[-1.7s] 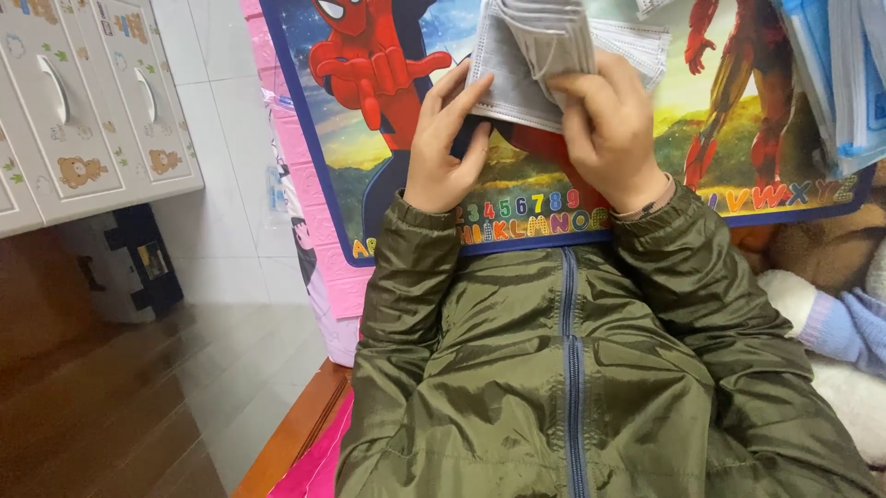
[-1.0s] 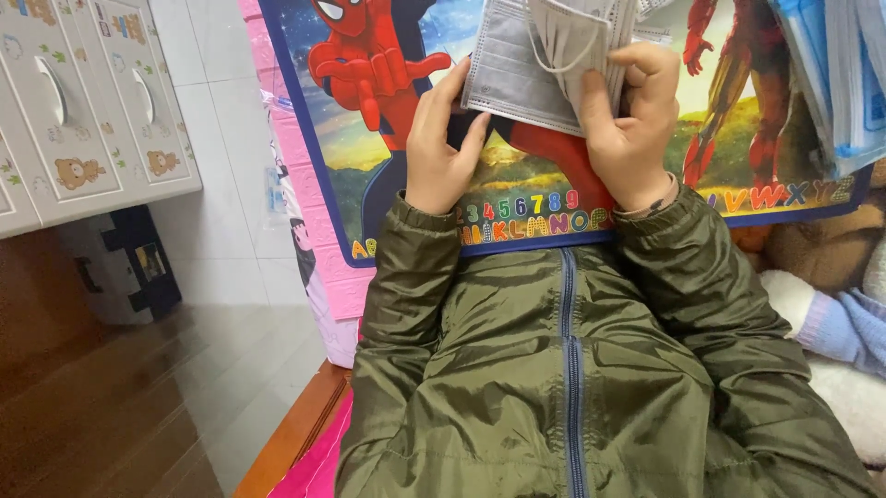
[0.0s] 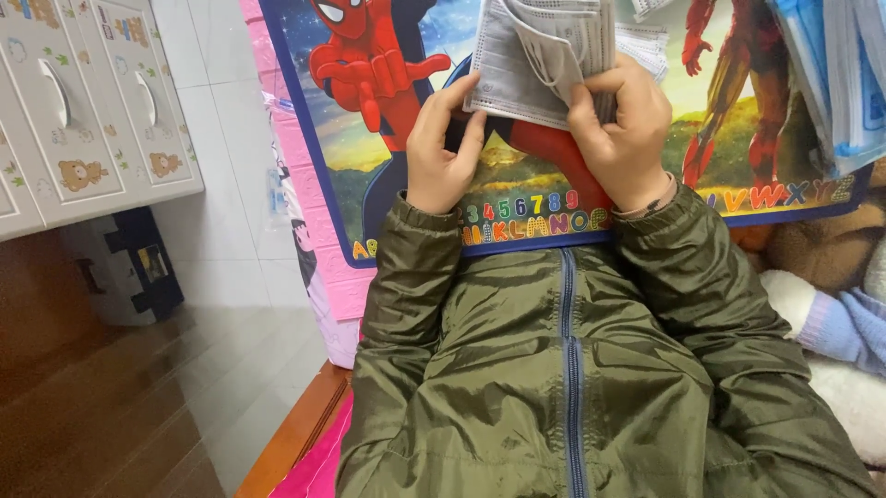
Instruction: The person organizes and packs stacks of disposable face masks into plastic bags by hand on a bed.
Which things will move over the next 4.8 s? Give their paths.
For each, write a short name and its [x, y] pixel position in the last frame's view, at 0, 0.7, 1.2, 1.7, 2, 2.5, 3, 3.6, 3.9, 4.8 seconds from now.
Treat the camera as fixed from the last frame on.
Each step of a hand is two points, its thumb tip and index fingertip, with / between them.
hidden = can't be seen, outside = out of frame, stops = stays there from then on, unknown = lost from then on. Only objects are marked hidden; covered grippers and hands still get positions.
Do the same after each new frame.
stack of grey face masks: [547, 61] [552, 61] [559, 58] [548, 72] [541, 77] [589, 59] [589, 63] [536, 94] [531, 103] [524, 105]
left hand: [482, 120]/[476, 77] [485, 122]/[480, 80] [486, 122]/[475, 73] [482, 125]/[485, 103] [481, 134]/[492, 116] [457, 102]/[435, 72] [480, 113]/[469, 98] [448, 134]/[434, 88] [468, 127]/[423, 71] [462, 140]/[447, 103]
right hand: [577, 93]/[590, 93] [523, 121]/[537, 84] [544, 108]/[532, 85] [580, 113]/[591, 104] [545, 142]/[537, 106] [608, 79]/[611, 66] [610, 81]/[615, 69] [537, 151]/[545, 145] [560, 166]/[546, 161] [653, 92]/[659, 103]

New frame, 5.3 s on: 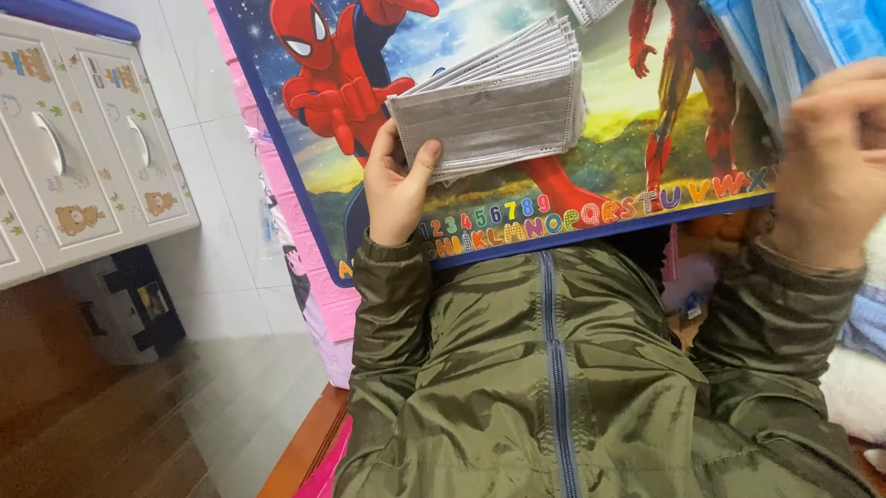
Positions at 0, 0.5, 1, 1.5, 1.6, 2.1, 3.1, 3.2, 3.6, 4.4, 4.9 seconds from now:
stack of grey face masks: [489, 111] [488, 105] [488, 105] [488, 105] [488, 105] [488, 105] [505, 109] [508, 100] [507, 112] [505, 68] [493, 64]
left hand: [434, 150]/[417, 116] [459, 138]/[432, 110] [564, 175]/[562, 166] [259, 139]/[259, 133] [180, 164]/[180, 161] [223, 225]/[174, 221] [458, 163]/[409, 86] [457, 152]/[414, 85] [453, 131]/[418, 74] [458, 104]/[408, 47] [465, 108]/[384, 50]
right hand: [817, 97]/[803, 123] [686, 126]/[693, 136] [586, 178]/[591, 177] [643, 105]/[632, 94] [650, 103]/[638, 93] [626, 104]/[620, 84] [553, 134]/[567, 98] [554, 124]/[578, 60] [556, 121]/[580, 58] [554, 83]/outside [600, 70]/outside

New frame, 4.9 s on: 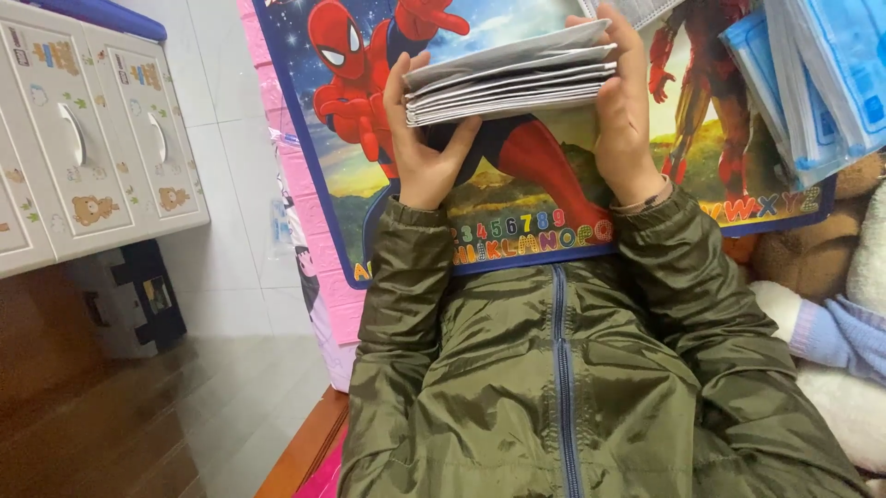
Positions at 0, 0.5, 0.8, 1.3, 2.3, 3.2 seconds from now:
stack of grey face masks: [509, 77] [506, 78] [511, 90] [535, 88] [539, 86] [514, 111]
left hand: [478, 120]/[406, 61] [491, 126]/[393, 60] [462, 135]/[388, 71] [435, 141]/[434, 99] [436, 133]/[439, 76] [474, 131]/[437, 98]
right hand: [609, 88]/[602, 10] [601, 121]/[606, 13] [560, 119]/[597, 27] [608, 89]/[611, 48] [602, 96]/[608, 45] [562, 113]/[574, 73]

